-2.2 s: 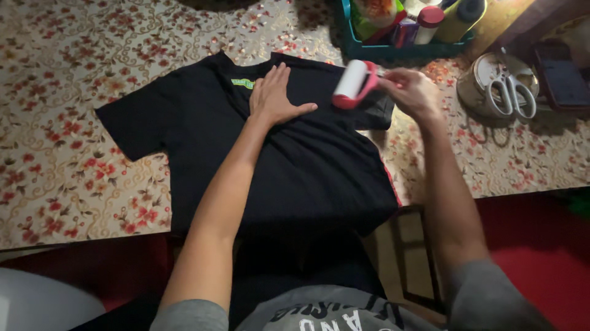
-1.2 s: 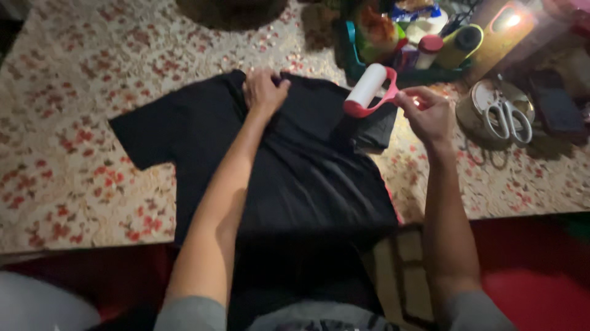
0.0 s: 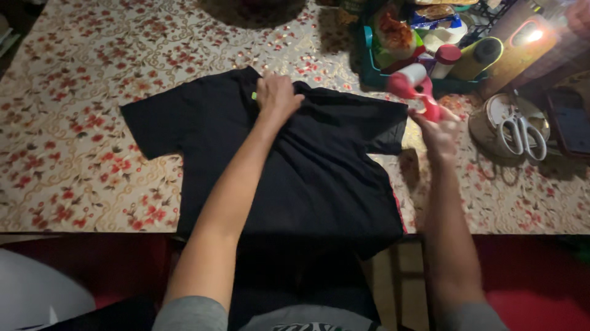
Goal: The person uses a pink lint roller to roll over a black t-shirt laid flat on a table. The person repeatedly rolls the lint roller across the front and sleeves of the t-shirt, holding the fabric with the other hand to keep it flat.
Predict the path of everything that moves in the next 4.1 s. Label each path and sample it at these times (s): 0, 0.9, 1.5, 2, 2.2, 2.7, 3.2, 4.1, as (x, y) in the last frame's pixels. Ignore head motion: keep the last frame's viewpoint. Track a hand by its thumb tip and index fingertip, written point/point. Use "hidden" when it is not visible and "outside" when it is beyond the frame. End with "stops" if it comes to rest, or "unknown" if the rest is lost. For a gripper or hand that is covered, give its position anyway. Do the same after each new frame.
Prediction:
pink lint roller: (414, 88) (355, 107) (434, 125) (388, 76) (350, 85) (372, 89) (436, 89) (308, 95)
black t-shirt: (286, 161) (286, 161) (283, 162) (288, 165) (289, 165) (288, 162) (325, 159) (322, 161)
left hand: (302, 98)/(285, 91) (290, 84)/(282, 83) (285, 77)/(277, 74) (276, 86)/(264, 73) (244, 95)/(233, 85) (299, 91)/(300, 81) (273, 99)/(263, 79) (168, 100)/(158, 103)
right hand: (413, 113)/(423, 116) (363, 121)/(378, 126) (442, 141)/(466, 142) (384, 103)/(379, 106) (361, 107)/(368, 105) (388, 117)/(393, 117) (442, 117)/(448, 120) (321, 112)/(324, 113)

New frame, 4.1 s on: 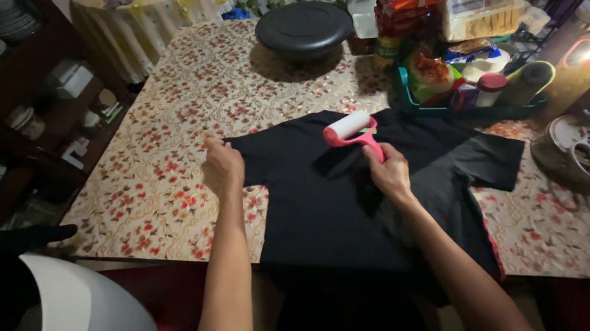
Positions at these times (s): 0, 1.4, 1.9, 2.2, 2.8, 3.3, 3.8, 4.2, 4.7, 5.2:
pink lint roller: (353, 131) (305, 138) (292, 136) (343, 135) (286, 135) (363, 91) (304, 130) (246, 147) (310, 149) (355, 136)
black t-shirt: (371, 195) (368, 195) (371, 195) (369, 193) (367, 195) (354, 193) (363, 198) stops
left hand: (229, 143)/(222, 145) (218, 153)/(216, 155) (247, 156)/(235, 148) (242, 156)/(235, 149) (243, 163)/(234, 148) (241, 156)/(236, 152) (233, 170)/(225, 175) (215, 159)/(208, 162) (218, 157)/(211, 161) (214, 157)/(204, 162)
right hand: (367, 147)/(371, 147) (319, 133)/(323, 122) (305, 135)/(311, 124) (363, 132)/(367, 123) (302, 132)/(306, 123) (389, 102)/(383, 109) (324, 138)/(330, 129) (261, 145)/(263, 135) (327, 147)/(330, 137) (389, 142)/(385, 136)

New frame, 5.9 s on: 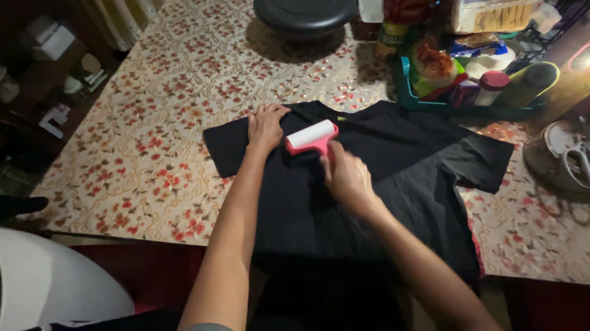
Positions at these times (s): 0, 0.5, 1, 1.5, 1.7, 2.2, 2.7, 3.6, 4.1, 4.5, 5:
pink lint roller: (313, 139) (345, 210) (380, 239) (430, 188) (434, 172) (380, 135) (403, 190) (474, 229) (420, 176) (458, 232) (527, 260)
left hand: (274, 125)/(288, 111) (278, 127)/(288, 110) (280, 129)/(288, 112) (291, 127)/(293, 114) (336, 124)/(340, 117) (361, 117)/(359, 110) (357, 116)/(359, 110) (375, 120)/(385, 113) (400, 132)/(409, 127) (406, 141)/(408, 128) (407, 136)/(410, 122)
right hand: (324, 158)/(330, 147) (360, 242)/(367, 222) (418, 269)/(416, 247) (469, 221)/(462, 202) (465, 204)/(462, 192) (392, 153)/(399, 142) (422, 223)/(428, 202) (532, 275)/(522, 246) (445, 203)/(449, 189) (496, 272)/(499, 249) (579, 311)/(571, 287)

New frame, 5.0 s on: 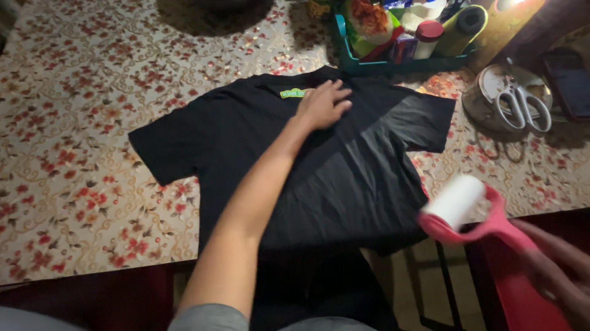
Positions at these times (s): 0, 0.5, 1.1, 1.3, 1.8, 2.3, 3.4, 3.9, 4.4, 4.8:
pink lint roller: (466, 211) (289, 135) (313, 204) (337, 239) (346, 98) (289, 64) (223, 103) (217, 147) (269, 158) (274, 157)
black t-shirt: (302, 162) (305, 164) (304, 164) (304, 165) (302, 168) (276, 167) (250, 163) stops
left hand: (349, 106)/(350, 91) (261, 104)/(275, 96) (255, 109)/(277, 96) (257, 109)/(277, 95) (201, 107)/(177, 91) (159, 98)/(148, 98) (157, 119)/(156, 105) (160, 145)/(144, 125) (171, 137)/(158, 119) (225, 114)/(230, 101)
right hand: (510, 250)/(503, 229) (307, 155)/(311, 136) (328, 251)/(337, 220) (372, 281)/(370, 243) (364, 136)/(364, 120) (311, 92)/(310, 80) (248, 110)/(249, 96) (246, 162)/(243, 143) (306, 175)/(299, 159) (302, 176)/(301, 156)

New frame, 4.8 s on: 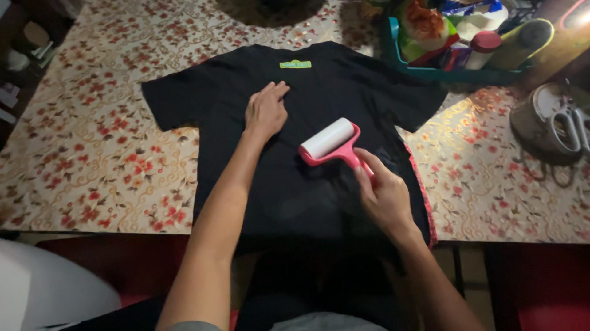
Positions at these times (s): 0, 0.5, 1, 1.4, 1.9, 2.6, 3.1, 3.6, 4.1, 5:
pink lint roller: (332, 143) (401, 205) (392, 179) (425, 164) (407, 168) (333, 160) (242, 129) (316, 210) (273, 169) (257, 195)
left hand: (280, 100)/(287, 88) (279, 99)/(287, 83) (368, 105)/(376, 94) (366, 100)/(378, 85) (355, 102)/(380, 86) (243, 96)/(238, 84) (204, 100)/(203, 84) (205, 101)/(204, 83) (200, 99)/(190, 103) (196, 103)/(188, 104)
right hand: (357, 165)/(357, 146) (447, 235)/(439, 211) (424, 210)/(427, 188) (461, 197)/(468, 174) (429, 198)/(438, 179) (364, 189)/(367, 171) (257, 147)/(260, 129) (349, 237)/(345, 208) (303, 191)/(304, 169) (285, 223)/(283, 199)

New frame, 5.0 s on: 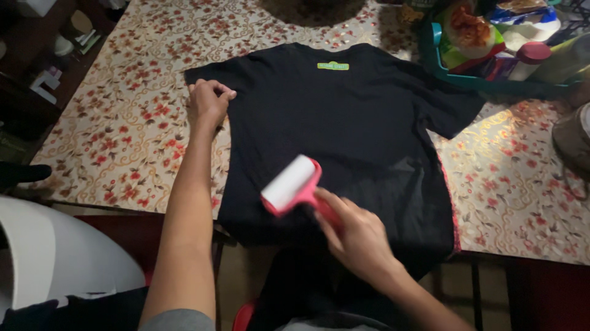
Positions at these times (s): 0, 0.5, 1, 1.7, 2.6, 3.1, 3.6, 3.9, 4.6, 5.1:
pink lint roller: (293, 188) (345, 145) (349, 155) (411, 242) (398, 133) (396, 167) (489, 269) (412, 168) (428, 182) (467, 213)
left hand: (234, 95)/(227, 96) (254, 86)/(252, 83) (306, 106)/(307, 96) (307, 104)/(308, 95) (360, 91)/(362, 75) (359, 93)/(361, 77) (360, 92)/(361, 76) (359, 88)/(373, 73) (346, 109)/(371, 101) (353, 110)/(372, 101)
right hand: (320, 217)/(318, 193) (374, 173)/(377, 151) (369, 182)/(371, 162) (460, 274)/(453, 238) (424, 167)/(432, 146) (419, 193)/(424, 173) (551, 301)/(542, 266) (458, 205)/(460, 177) (463, 212)/(463, 184) (531, 256)/(527, 226)

